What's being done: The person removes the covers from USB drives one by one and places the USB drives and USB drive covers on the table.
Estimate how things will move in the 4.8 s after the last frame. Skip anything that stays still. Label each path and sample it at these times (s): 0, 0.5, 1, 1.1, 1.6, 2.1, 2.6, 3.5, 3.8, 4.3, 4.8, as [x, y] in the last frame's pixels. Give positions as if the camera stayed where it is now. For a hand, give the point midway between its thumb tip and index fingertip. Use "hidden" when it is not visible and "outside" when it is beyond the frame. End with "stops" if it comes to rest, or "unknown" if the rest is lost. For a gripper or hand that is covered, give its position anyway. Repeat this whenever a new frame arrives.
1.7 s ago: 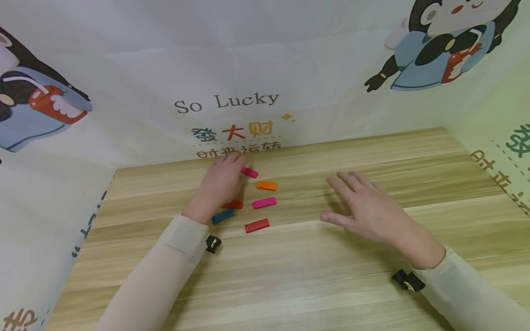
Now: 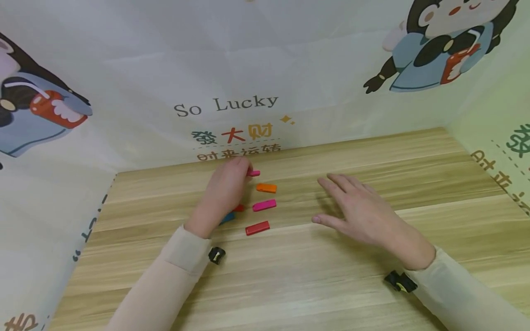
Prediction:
pink USB drive: [252, 173] [260, 179] [271, 188] [274, 190] [284, 191] [285, 193] [287, 193] stops
pink USB drive cover: [258, 173] [267, 177] [280, 186] [283, 188] [294, 189] [294, 191] stops
left hand: [245, 173] [254, 179] [266, 187] [269, 189] [278, 189] [281, 190] [281, 192] stops
right hand: [307, 195] [302, 189] [293, 187] [290, 187] [283, 187] [282, 191] stops

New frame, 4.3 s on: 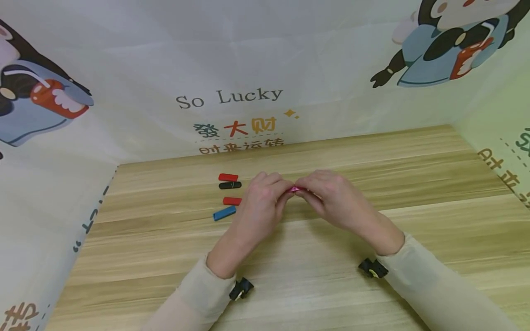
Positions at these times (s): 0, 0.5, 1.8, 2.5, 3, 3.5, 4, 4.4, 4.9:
pink USB drive: [293, 189] [293, 190] [288, 188] [292, 174] [300, 163] [305, 159] [310, 160] stops
pink USB drive cover: [299, 189] [299, 190] [307, 187] [323, 185] [331, 192] [334, 198] [336, 201] stops
left hand: [287, 188] [288, 189] [284, 187] [284, 175] [290, 164] [294, 158] [299, 158] stops
right hand: [286, 190] [287, 191] [291, 189] [308, 188] [317, 193] [321, 196] [323, 199] stops

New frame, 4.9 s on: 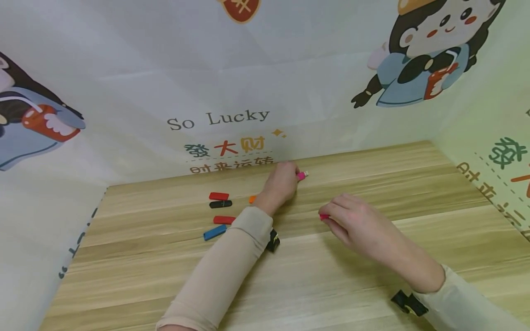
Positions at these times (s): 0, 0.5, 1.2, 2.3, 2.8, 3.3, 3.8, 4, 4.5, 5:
pink USB drive cover: [324, 217] [323, 217] [322, 204] [309, 179] stops
left hand: [291, 177] [286, 179] [287, 166] [258, 190] [246, 205] [243, 208] [241, 207] [238, 204] [225, 194] [219, 189]
right hand: [311, 215] [310, 215] [311, 204] [300, 180] [298, 180] [299, 179] [300, 176] [301, 175] [300, 181] [299, 194]

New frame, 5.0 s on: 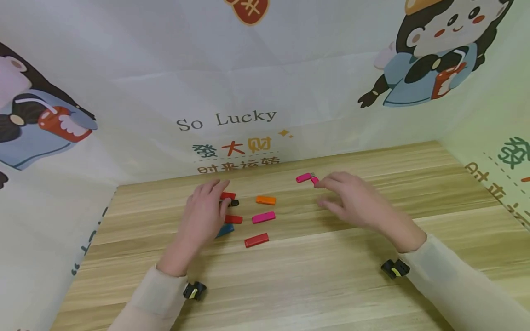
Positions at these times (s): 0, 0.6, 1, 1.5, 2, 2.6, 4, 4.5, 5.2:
red USB drive: [226, 196] [226, 196] [229, 195] [228, 196] [232, 190] [249, 192] [291, 211] stops
red USB drive cover: [233, 196] [233, 196] [233, 196] [232, 196] [236, 188] [254, 190] [299, 210] stops
left hand: [226, 189] [223, 186] [221, 194] [221, 194] [227, 189] [242, 191] [283, 210] [285, 212] [287, 213]
right hand: [306, 194] [311, 214] [310, 219] [308, 221] [308, 220] [304, 214] [285, 208] [286, 212] [287, 214]

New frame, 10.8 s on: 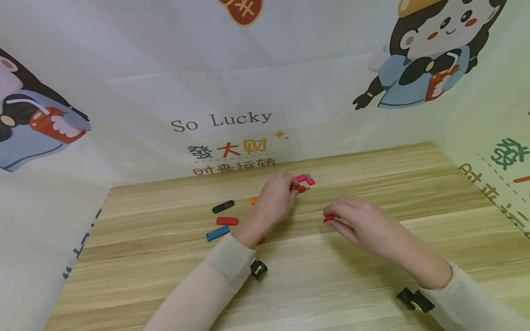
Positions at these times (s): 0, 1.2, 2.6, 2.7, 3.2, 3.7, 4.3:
red USB drive: [301, 188] [312, 189] stops
red USB drive cover: [329, 218] [331, 224] [328, 215] [328, 213] [326, 202] [324, 194] [321, 192]
left hand: [290, 188] [299, 187] [299, 184] [297, 184] [289, 188] [281, 193] [265, 204]
right hand: [315, 217] [319, 222] [316, 214] [316, 212] [315, 202] [313, 192] [311, 191]

